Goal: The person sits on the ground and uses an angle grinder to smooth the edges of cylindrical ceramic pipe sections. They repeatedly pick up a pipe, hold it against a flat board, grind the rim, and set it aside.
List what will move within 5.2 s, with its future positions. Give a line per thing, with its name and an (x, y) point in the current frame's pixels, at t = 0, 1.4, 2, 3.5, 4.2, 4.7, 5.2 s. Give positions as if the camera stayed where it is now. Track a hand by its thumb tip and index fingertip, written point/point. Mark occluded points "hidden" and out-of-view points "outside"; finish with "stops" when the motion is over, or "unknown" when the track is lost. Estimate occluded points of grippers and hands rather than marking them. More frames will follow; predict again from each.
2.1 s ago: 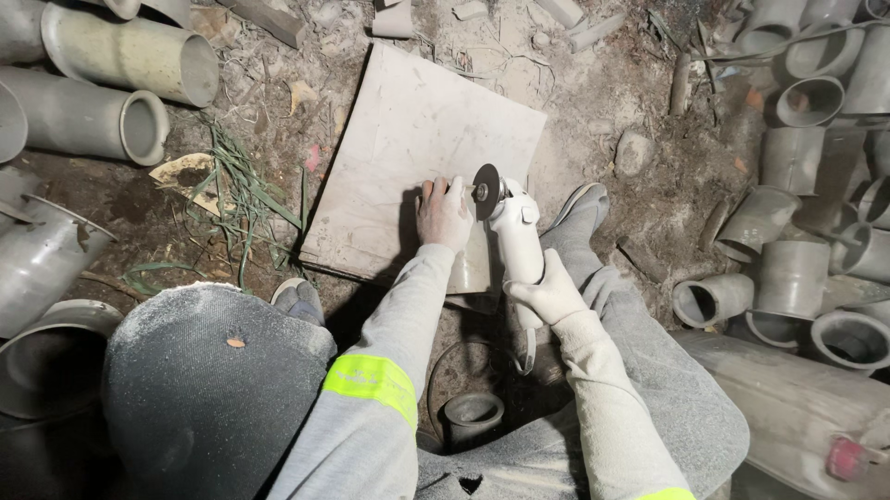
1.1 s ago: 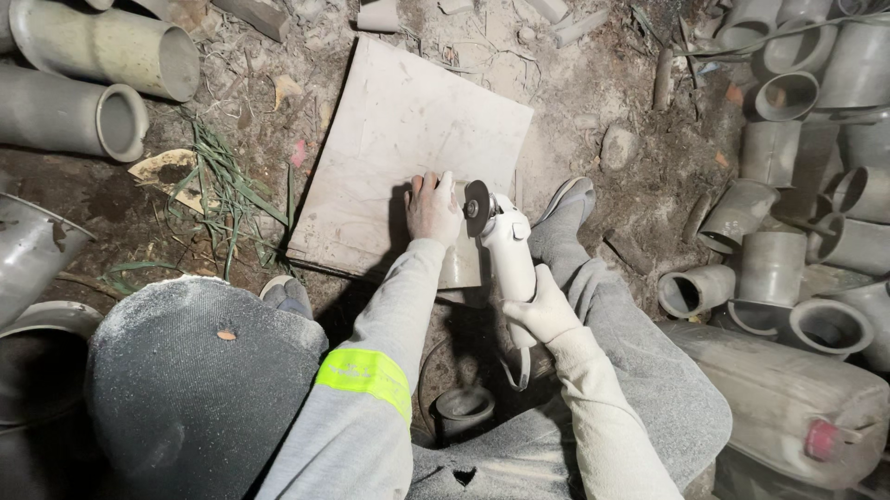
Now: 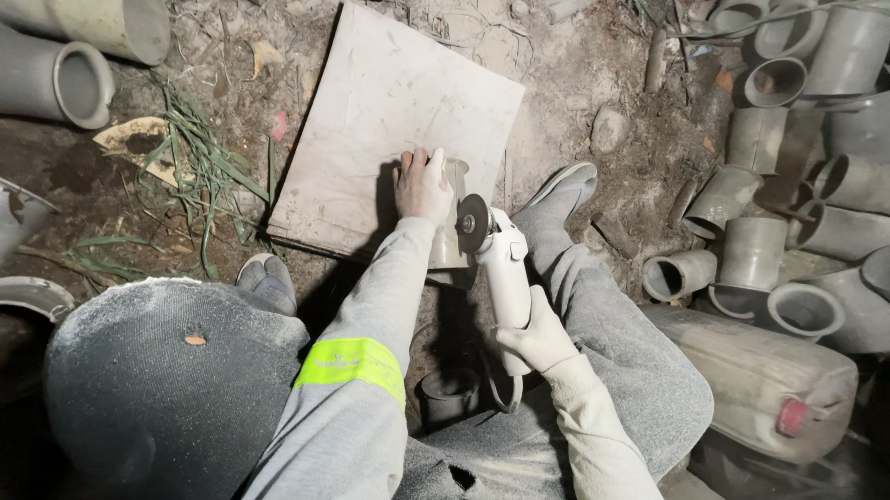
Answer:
white angle grinder: (506, 281) (487, 295) (488, 297) (486, 278) (509, 263) (490, 208) (483, 192)
short gray pipe section: (445, 219) (253, 140) hidden hidden hidden hidden hidden
short gray pipe section: hidden hidden hidden (100, 226) (420, 221) (430, 215) (426, 214)
left hand: (449, 158)/(447, 143) (185, 142)/(189, 127) (888, 89)/outside (13, 195)/(10, 181) (419, 160)/(428, 144) (417, 150)/(417, 136) (418, 151)/(415, 138)
right hand: (498, 331)/(515, 300) (475, 334)/(491, 310) (471, 327)/(496, 303) (476, 316)/(494, 294) (491, 304)/(509, 285) (475, 251)/(498, 225) (468, 229)/(493, 206)

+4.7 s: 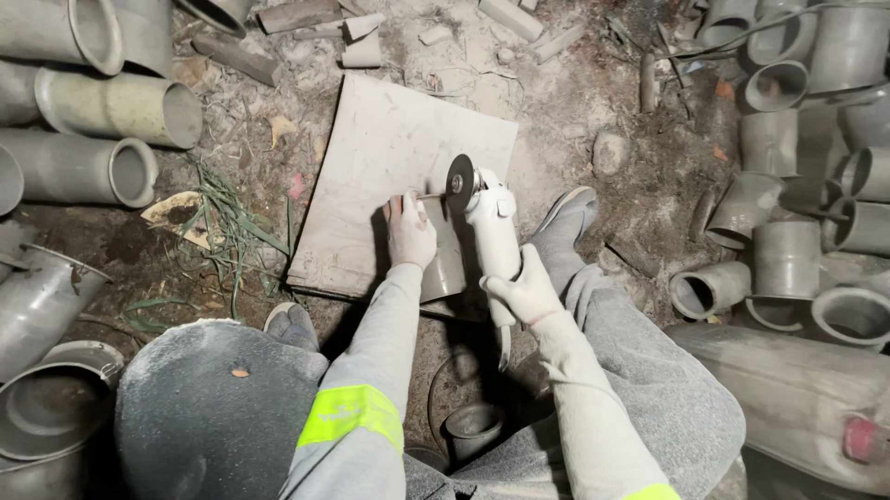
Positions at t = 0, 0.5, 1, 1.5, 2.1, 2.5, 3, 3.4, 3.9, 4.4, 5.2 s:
white angle grinder: (495, 239) (487, 225) (488, 227) (489, 232) (491, 238) (493, 245) (497, 255) (500, 263) (501, 273) (506, 286) (512, 308)
right hand: (484, 280)/(506, 254) (476, 260)/(500, 237) (479, 264)/(500, 236) (482, 270)/(500, 239) (487, 277)/(500, 247) (489, 285)/(504, 254) (497, 297)/(510, 270) (500, 304)/(513, 277) (501, 316)/(516, 287) (506, 333)/(521, 304) (510, 358)/(526, 326)

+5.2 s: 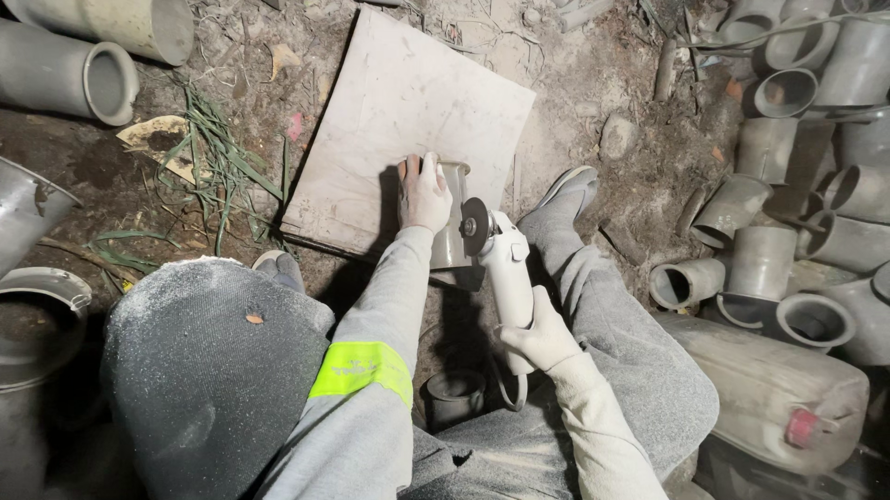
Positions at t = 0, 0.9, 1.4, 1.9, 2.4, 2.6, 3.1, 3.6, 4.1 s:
white angle grinder: (509, 281) (522, 300) (546, 259) (465, 288) (543, 233) (516, 216) (441, 220) (484, 211) (508, 217)
short gray pipe section: (446, 218) (431, 217) (217, 158) (204, 91) hidden hidden hidden hidden hidden
left hand: (444, 158)/(444, 153) (427, 151)/(422, 147) (213, 56)/(196, 51) (302, 55)/(284, 56) (519, 225)/(492, 215) (517, 241)/(520, 235) (456, 227)/(457, 223) (494, 227)/(490, 215) (510, 275)/(478, 256)
right hand: (502, 330)/(519, 300) (512, 348)/(521, 309) (522, 277)/(518, 268) (437, 310)/(453, 291) (509, 256)/(541, 256) (487, 259)/(516, 253) (591, 209)/(605, 206) (454, 271)/(491, 240) (485, 245)/(500, 234)

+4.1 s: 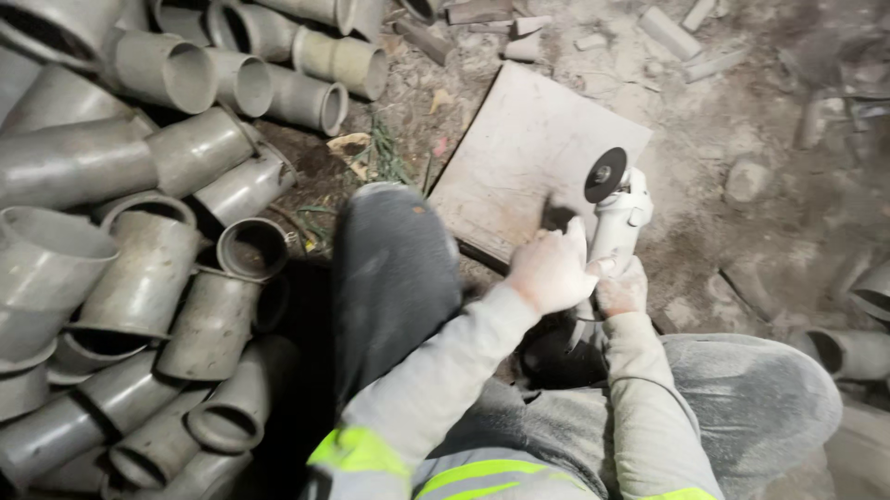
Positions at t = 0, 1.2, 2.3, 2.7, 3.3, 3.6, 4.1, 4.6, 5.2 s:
white angle grinder: (616, 233) (616, 241) (607, 243) (592, 227) (590, 227) (589, 229) (589, 233) (588, 238) (588, 249)
left hand: (611, 260)/(583, 246) (384, 392)/(397, 373) (548, 183)/(545, 182) stops
right hand: (591, 256)/(607, 250) (586, 267)/(602, 262) (581, 280)/(606, 267) (572, 263)/(594, 249) (570, 263)/(592, 251) (570, 265)/(591, 252) (569, 269)/(589, 256) (569, 276)/(590, 262) (569, 286)/(587, 272)

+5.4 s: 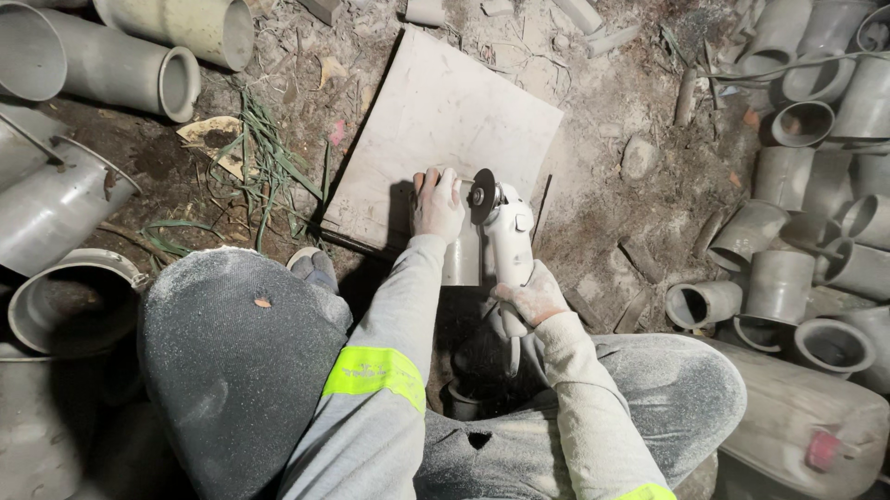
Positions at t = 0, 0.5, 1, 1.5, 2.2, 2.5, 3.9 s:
white angle grinder: (510, 250) (511, 258) (513, 273) (515, 293) (517, 319) (515, 339) (496, 300)
left hand: (462, 179)/(460, 174) (463, 177)/(459, 177) (462, 179)/(460, 176) (462, 180)/(459, 178) (468, 179)/(464, 179) (468, 177)/(465, 176) (128, 93)/(118, 81)
right hand: (497, 290)/(513, 272) (501, 300)/(518, 282) (504, 317)/(518, 298) (504, 338)/(520, 315) (506, 364)/(521, 333) (509, 387)/(517, 351) (487, 340)/(496, 324)

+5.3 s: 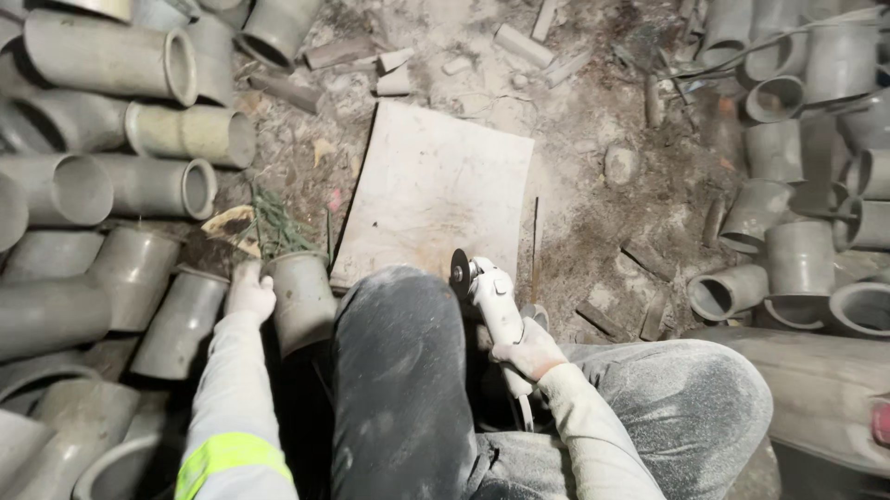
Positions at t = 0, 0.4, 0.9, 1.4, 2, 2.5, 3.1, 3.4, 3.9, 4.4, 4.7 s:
white angle grinder: (501, 317) (501, 304) (515, 290) (501, 250) (494, 242) (493, 244) (493, 246) (494, 248) (495, 256) (497, 266) (499, 270)
gray flanged pipe with dark mark: (302, 301) (300, 247) (437, 271) (450, 269) stops
left hand: (267, 258)/(257, 239) (293, 193)/(299, 189) (413, 215)/(427, 194) (432, 219)/(430, 214) stops
right hand: (495, 353)/(508, 331) (490, 342)/(501, 332) (503, 333)/(524, 317) (494, 290)/(509, 268) (490, 283)/(505, 259) (489, 284)/(501, 260) (490, 287)/(504, 264) (490, 289)/(504, 266) (490, 296)/(504, 272) (495, 305)/(509, 282) (498, 310)/(510, 287)

